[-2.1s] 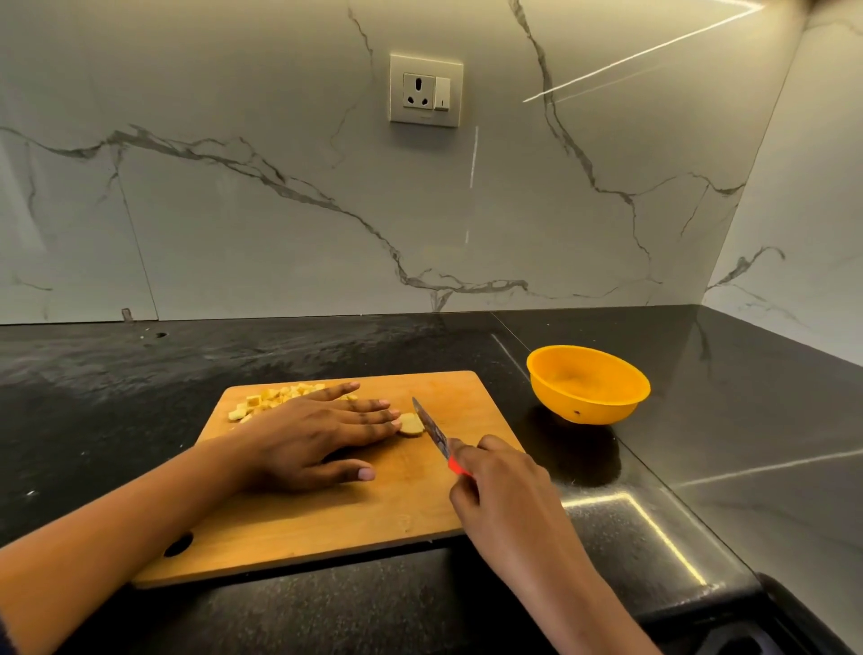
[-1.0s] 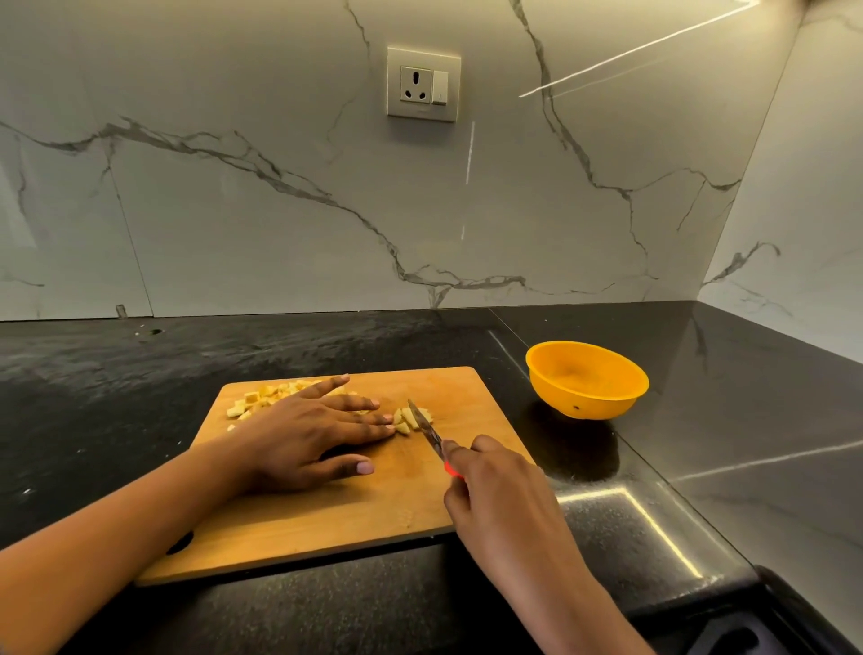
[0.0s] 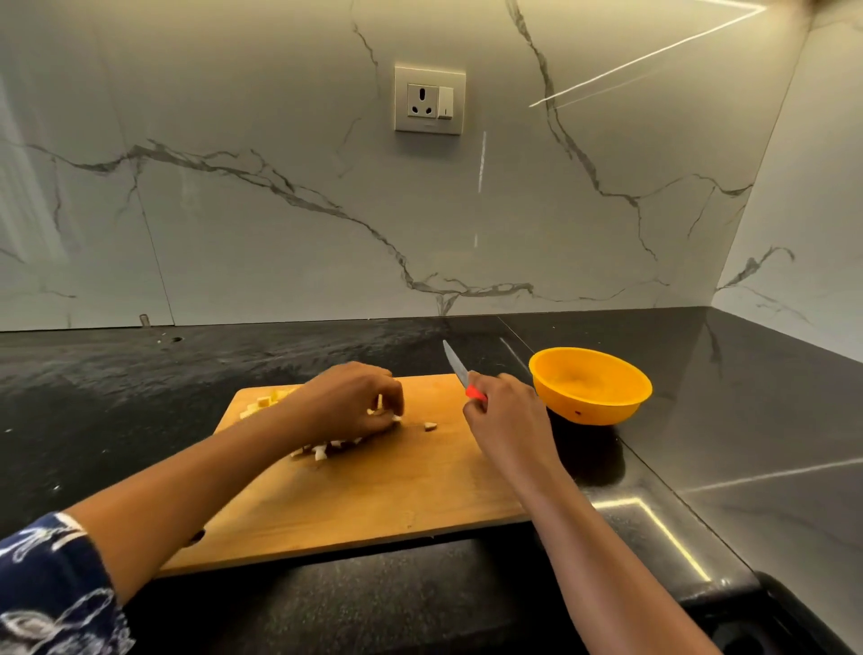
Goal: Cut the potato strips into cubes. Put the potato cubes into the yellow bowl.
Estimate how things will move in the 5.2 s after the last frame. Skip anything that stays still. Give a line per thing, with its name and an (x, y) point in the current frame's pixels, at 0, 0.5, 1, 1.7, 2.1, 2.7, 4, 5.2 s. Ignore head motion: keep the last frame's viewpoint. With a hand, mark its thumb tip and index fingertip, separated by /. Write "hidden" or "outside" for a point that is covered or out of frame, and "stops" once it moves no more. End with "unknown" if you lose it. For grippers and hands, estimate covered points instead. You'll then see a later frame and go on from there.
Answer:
red-handled knife: (471, 386) (489, 394) (478, 399) (476, 406) (522, 410) (537, 446) stops
bunch of potato cubes: (286, 411) (286, 411) (286, 411) (286, 411) (286, 411) (286, 411) (286, 411) (304, 383)
left hand: (398, 415)/(406, 411) (442, 428)/(451, 414) (346, 383)/(356, 381) (302, 386)/(320, 384) (307, 402)/(320, 383) (310, 401)/(326, 385) (263, 341)/(291, 360) (226, 370)/(299, 340)
right hand: (468, 385)/(469, 352) (483, 392)/(492, 360) (475, 399)/(480, 366) (476, 408)/(480, 378) (526, 415)/(526, 389) (595, 372)/(629, 335) (354, 349)/(343, 374) (367, 349)/(316, 354)

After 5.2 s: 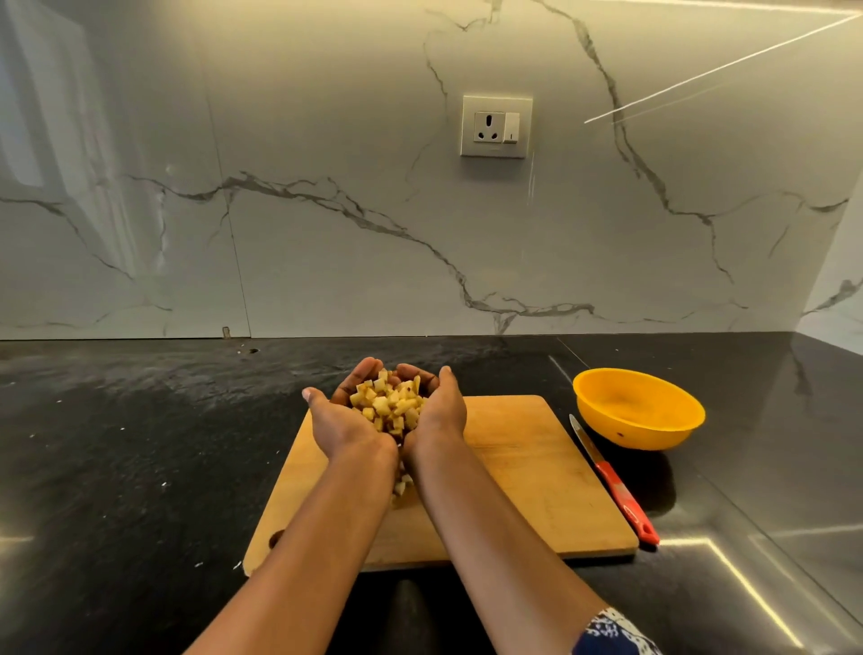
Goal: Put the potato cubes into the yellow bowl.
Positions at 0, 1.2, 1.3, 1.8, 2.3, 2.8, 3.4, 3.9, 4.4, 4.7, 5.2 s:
bunch of potato cubes: (387, 402) (498, 332) (552, 316) (652, 384) (635, 409) stops
left hand: (311, 385)/(377, 359) (405, 325)/(483, 288) (456, 305)/(540, 272) (564, 308)/(646, 321) (601, 305)/(617, 313) (336, 353)/(360, 366) (366, 343)/(421, 390) (318, 342)/(359, 373) (366, 357)/(397, 393) (319, 346)/(367, 379) (320, 356)/(375, 394)
right hand: (438, 369)/(392, 372) (595, 324)/(509, 294) (656, 309)/(568, 277) (764, 329)/(651, 327) (741, 310)/(652, 314) (447, 366)/(418, 390) (533, 337)/(455, 342) (429, 396)/(414, 382) (407, 386)/(396, 395) (436, 369)/(407, 400) (453, 363)/(415, 401)

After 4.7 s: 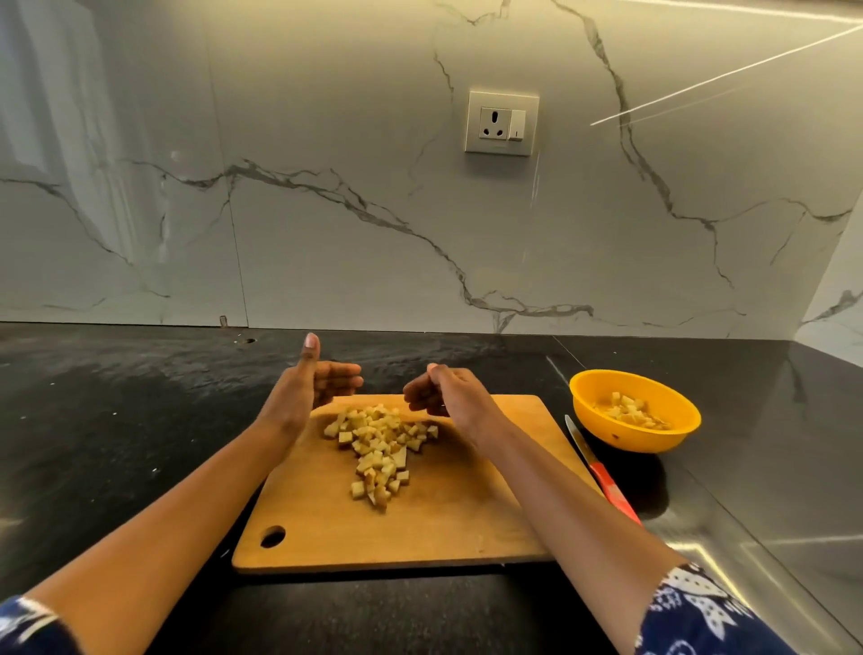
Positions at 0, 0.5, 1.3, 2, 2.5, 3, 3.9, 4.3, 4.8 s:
bunch of potato cubes: (379, 446) (379, 446) (377, 443) (392, 422) (430, 380) (625, 349) (627, 408) (627, 408) hidden
left hand: (315, 336)/(363, 372) (315, 346)/(370, 387) (302, 386)/(365, 390) (308, 402)/(378, 378) (345, 363)/(414, 337) (553, 316)/(621, 312) (550, 294)/(593, 310) (540, 286)/(581, 293) (546, 351)/(531, 334)
right hand: (433, 364)/(402, 394) (450, 359)/(410, 396) (438, 375)/(377, 402) (464, 386)/(389, 387) (505, 347)/(433, 347) (708, 325)/(638, 323) (751, 323)/(655, 316) (762, 325)/(676, 322) (620, 380)/(598, 374)

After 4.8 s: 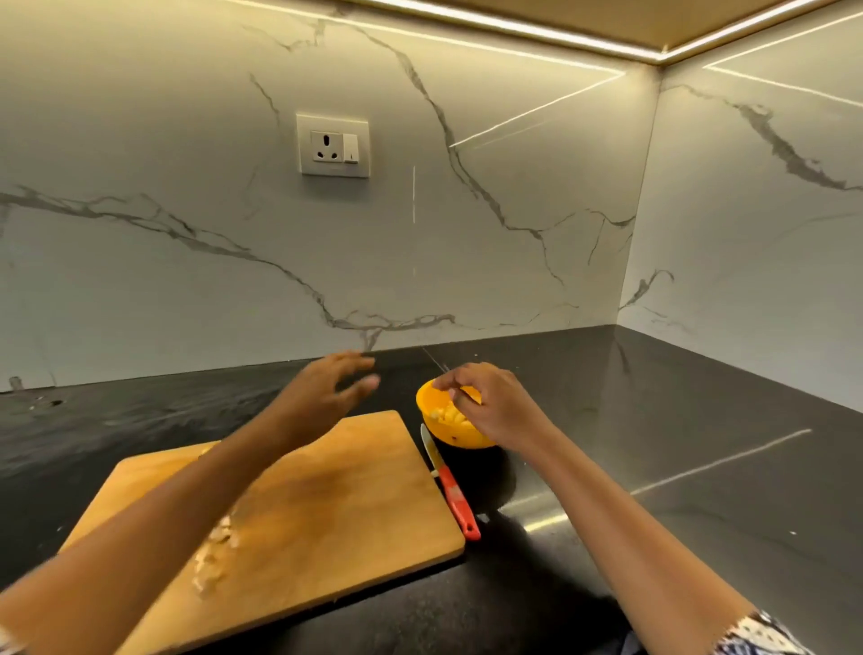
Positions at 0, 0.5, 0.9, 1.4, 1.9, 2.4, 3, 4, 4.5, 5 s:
small bunch of potato cubes: (213, 551) (213, 551) (213, 551) (213, 551) (213, 551) (208, 510) (195, 545) (259, 521) (261, 523) (244, 506)
left hand: (376, 369)/(371, 353) (211, 499)/(242, 437) (199, 478)/(232, 429) (194, 511)/(226, 445) (186, 434)/(207, 422) (155, 449)/(169, 448) (129, 442)/(154, 439) (166, 463)/(197, 472) (182, 437)/(249, 448) (129, 503)/(216, 449)
right hand: (451, 386)/(434, 383) (426, 415)/(418, 395) (435, 461)/(412, 449) (446, 407)/(432, 395) (364, 385)/(362, 383) (199, 460)/(185, 466) (146, 572)/(165, 517) (310, 446)/(286, 453) (298, 430)/(251, 465) (317, 445)/(236, 458)

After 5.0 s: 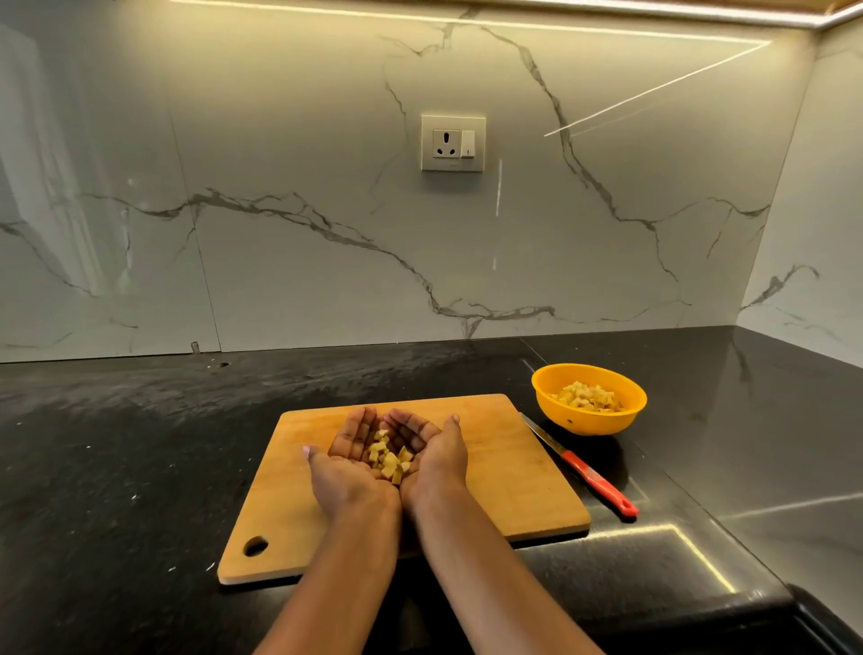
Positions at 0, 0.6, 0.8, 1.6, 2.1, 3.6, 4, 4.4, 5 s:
small bunch of potato cubes: (388, 458) (550, 334) (589, 393) hidden hidden hidden hidden hidden hidden
left hand: (309, 441)/(369, 407) (473, 309)/(542, 290) (494, 318)/(566, 314) (515, 309)/(569, 332) (492, 304)/(555, 303) (324, 424)/(338, 415) (335, 431)/(347, 417) (342, 435)/(349, 418) (345, 437)/(349, 417)
right hand: (448, 414)/(385, 417) (616, 304)/(555, 296) (675, 324)/(601, 325) (663, 310)/(606, 334) (681, 310)/(606, 323) (420, 450)/(377, 467) (412, 527)/(387, 502) (436, 565)/(412, 552) (455, 541)/(443, 539)

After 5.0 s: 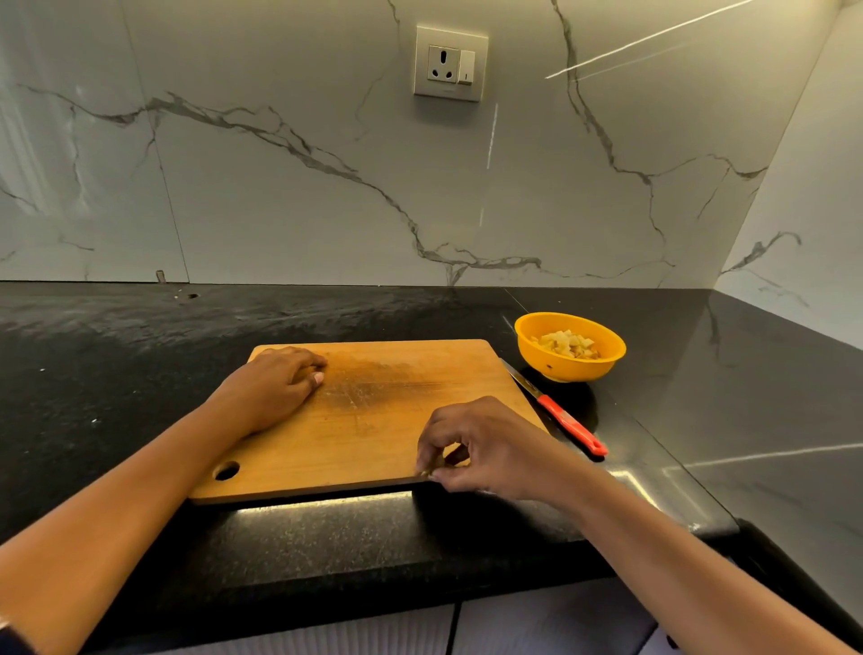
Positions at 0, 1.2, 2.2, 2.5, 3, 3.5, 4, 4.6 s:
red-handled knife: (553, 408) (553, 408) (553, 408) (553, 408) (553, 408) (553, 408) (552, 394) (442, 393)
yellow plastic bowl: (569, 347) (569, 347) (566, 345) (511, 291) (357, 363) stops
bunch of potato cubes: (566, 346) (566, 346) (571, 345) (512, 295) (365, 361) stops
left hand: (321, 372)/(326, 353) (367, 359)/(373, 347) (518, 318)/(534, 324) (446, 281)/(461, 263) (286, 345)/(308, 330) (270, 347)/(279, 332) (291, 396)/(301, 372) (292, 394)/(299, 370)
right hand: (429, 472)/(418, 470) (584, 304)/(580, 296) (608, 322)/(595, 325) (566, 275)/(546, 256) (418, 343)/(407, 325) (528, 368)/(518, 357) (564, 406)/(564, 408) (446, 388)/(451, 385)

